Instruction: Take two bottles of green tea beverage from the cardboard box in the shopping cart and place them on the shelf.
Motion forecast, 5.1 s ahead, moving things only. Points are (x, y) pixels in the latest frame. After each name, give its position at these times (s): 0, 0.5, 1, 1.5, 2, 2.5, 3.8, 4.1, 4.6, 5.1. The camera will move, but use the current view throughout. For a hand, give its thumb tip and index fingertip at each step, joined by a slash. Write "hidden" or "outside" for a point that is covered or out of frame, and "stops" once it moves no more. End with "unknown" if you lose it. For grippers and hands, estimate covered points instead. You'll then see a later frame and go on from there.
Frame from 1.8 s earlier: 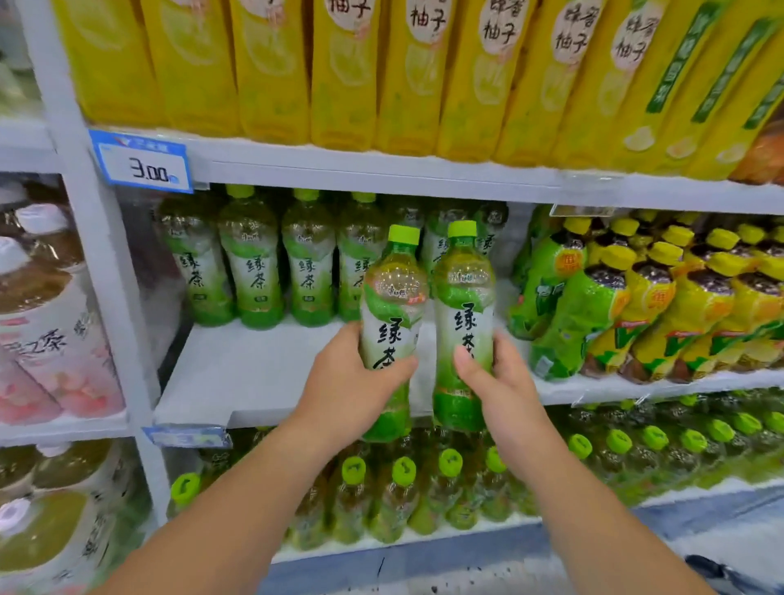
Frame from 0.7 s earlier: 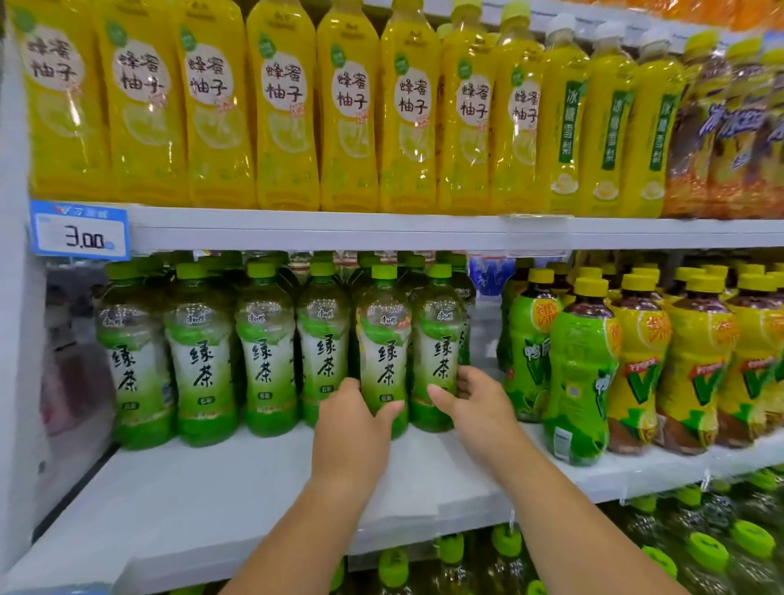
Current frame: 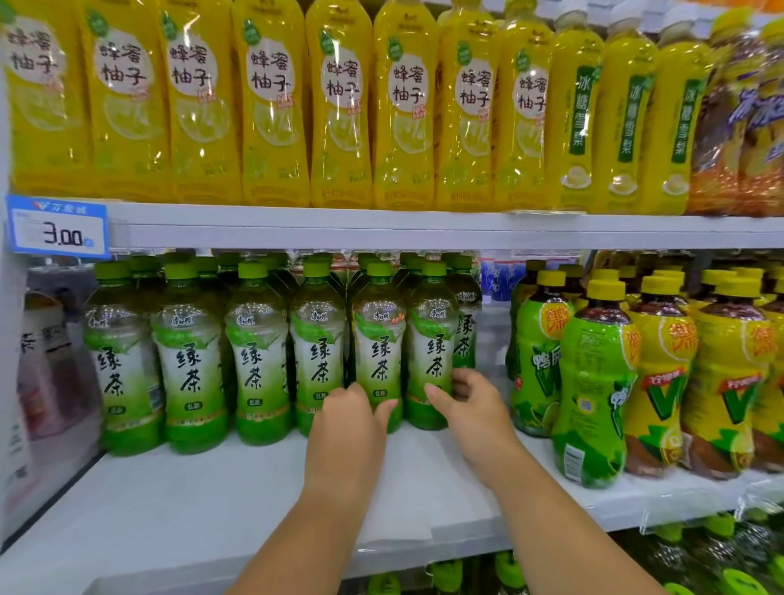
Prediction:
green tea bottle: (379, 346) (378, 345) (379, 345) (380, 341) (373, 363) stops
left hand: (395, 388)/(365, 399) (388, 390)/(368, 395) (385, 392)/(367, 400) (384, 393)/(369, 393) (392, 383)/(386, 392) outside unknown
right hand: (427, 388)/(441, 368) (424, 386)/(441, 364) (420, 387)/(439, 367) (426, 387)/(436, 371) (477, 389)/(480, 391) outside unknown

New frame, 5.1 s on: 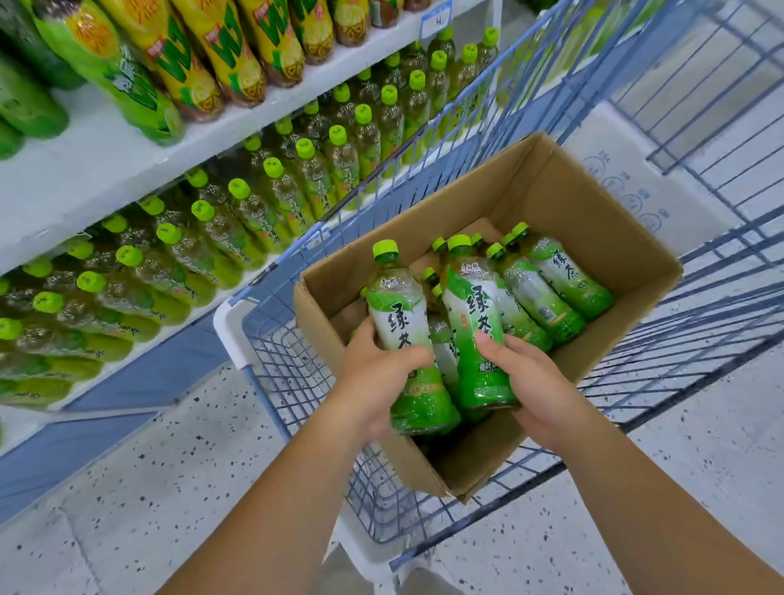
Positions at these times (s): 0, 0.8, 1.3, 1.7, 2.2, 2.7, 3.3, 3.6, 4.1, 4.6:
green tea bottle: (407, 340) outside outside outside outside outside outside outside outside outside
green tea bottle: (475, 324) (76, 194) outside (14, 95) (32, 83) (24, 48) (24, 32) (21, 26) (11, 32) (11, 35)
left hand: (433, 361)/(414, 325) (20, 281)/outside outside outside outside outside outside outside outside outside
right hand: (474, 328)/(463, 328) (88, 233)/(121, 212) outside (5, 125)/(17, 86) (39, 133)/(59, 90) (42, 101)/(65, 82) (47, 89)/(73, 79) (46, 81)/(71, 78) (35, 89)/(48, 78) outside

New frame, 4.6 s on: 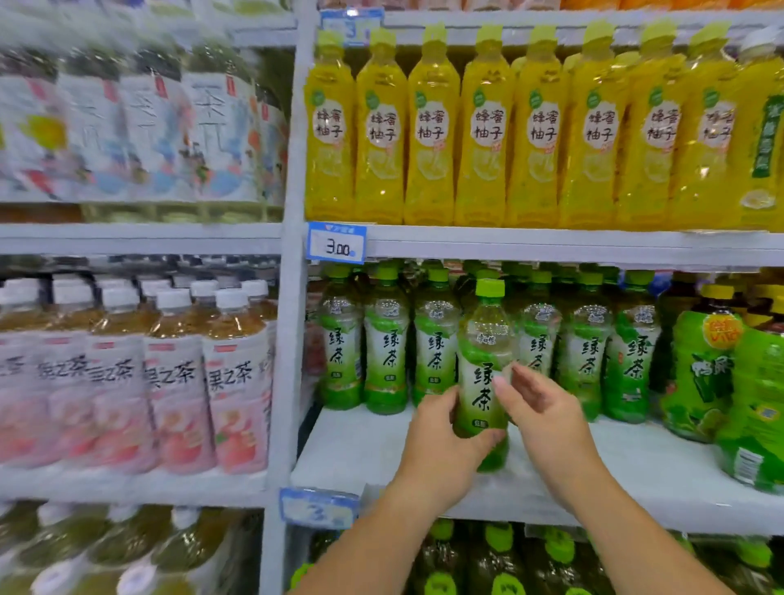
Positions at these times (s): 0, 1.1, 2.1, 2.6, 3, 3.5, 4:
green tea bottle: (485, 372) (334, 349) stops
left hand: (505, 428)/(490, 396) (329, 412)/(324, 408) (350, 405)/(345, 404) unknown
right hand: (493, 381)/(506, 358) (339, 395)/(355, 378) (419, 443)/(422, 430) unknown

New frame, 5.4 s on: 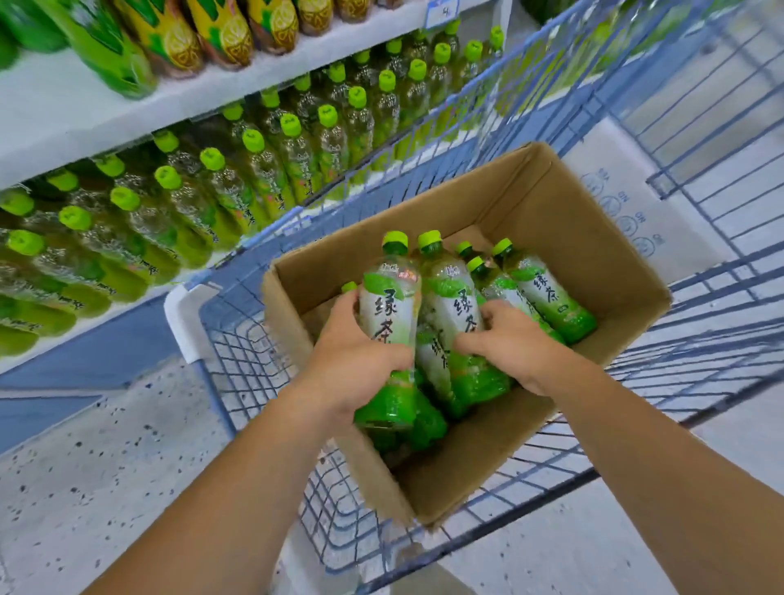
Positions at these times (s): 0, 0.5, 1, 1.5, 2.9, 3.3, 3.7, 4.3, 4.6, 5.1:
green tea bottle: (390, 331) outside outside outside outside outside outside outside outside outside
green tea bottle: (458, 319) outside outside outside outside outside outside outside outside outside
left hand: (422, 355)/(385, 291) outside outside outside outside outside outside outside outside outside
right hand: (449, 341)/(462, 328) (32, 343)/(70, 285) outside outside outside outside outside outside outside outside

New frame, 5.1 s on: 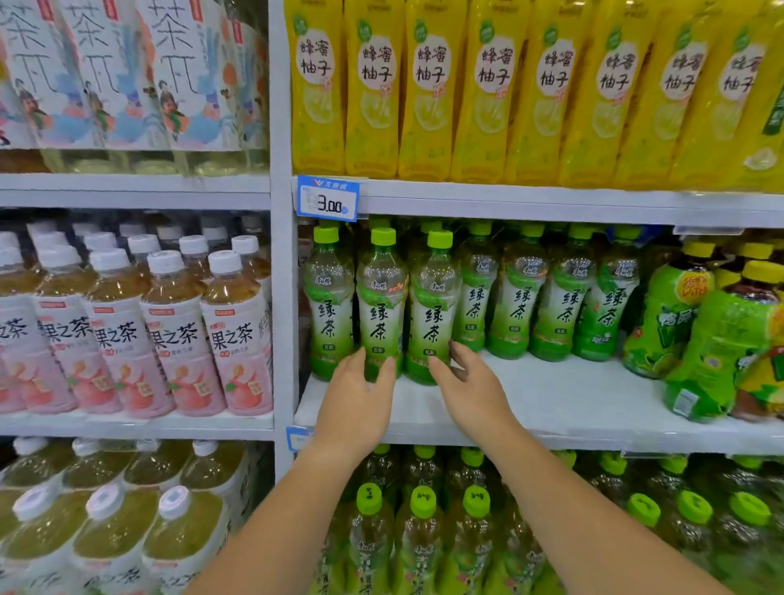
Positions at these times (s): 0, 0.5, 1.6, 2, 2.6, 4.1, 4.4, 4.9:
green tea bottle: hidden hidden hidden hidden hidden (585, 395) (532, 334) (502, 324)
green tea bottle: hidden hidden hidden hidden hidden (761, 414) (612, 335) (575, 330)
left hand: (393, 356)/(369, 342) (517, 447)/(490, 429) unknown
right hand: (431, 357)/(446, 338) (597, 480)/(590, 447) unknown

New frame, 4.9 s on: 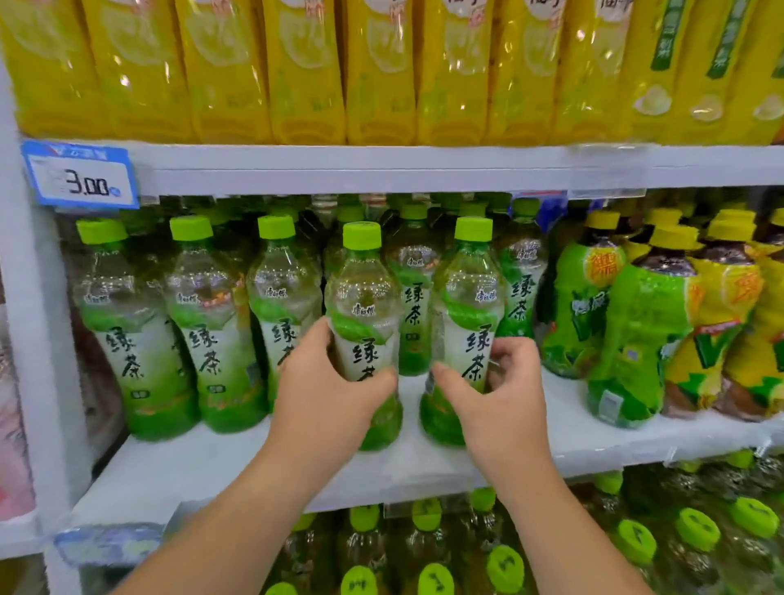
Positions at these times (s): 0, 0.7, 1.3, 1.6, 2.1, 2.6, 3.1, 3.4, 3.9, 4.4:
green tea bottle: (364, 335) (364, 335) (358, 325) (356, 324) (358, 322) (358, 322) (355, 312) (355, 290) (355, 290) hidden
green tea bottle: (464, 331) (435, 333) (427, 320) (424, 318) (425, 319) (425, 320) (423, 310) (423, 293) (423, 293) hidden
left hand: (393, 370)/(379, 338) (392, 393)/(342, 358) (383, 380)/(347, 377) (382, 377)/(343, 389) (383, 376)/(342, 383) (365, 379)/(340, 376) (374, 387)/(339, 365) (396, 415)/(364, 402) unknown
right hand: (433, 369)/(475, 349) (428, 383)/(451, 344) (427, 368)/(447, 333) (424, 363)/(442, 336) (425, 368)/(436, 343) (425, 368)/(438, 344) (429, 382)/(447, 353) (481, 417)/(478, 389) unknown

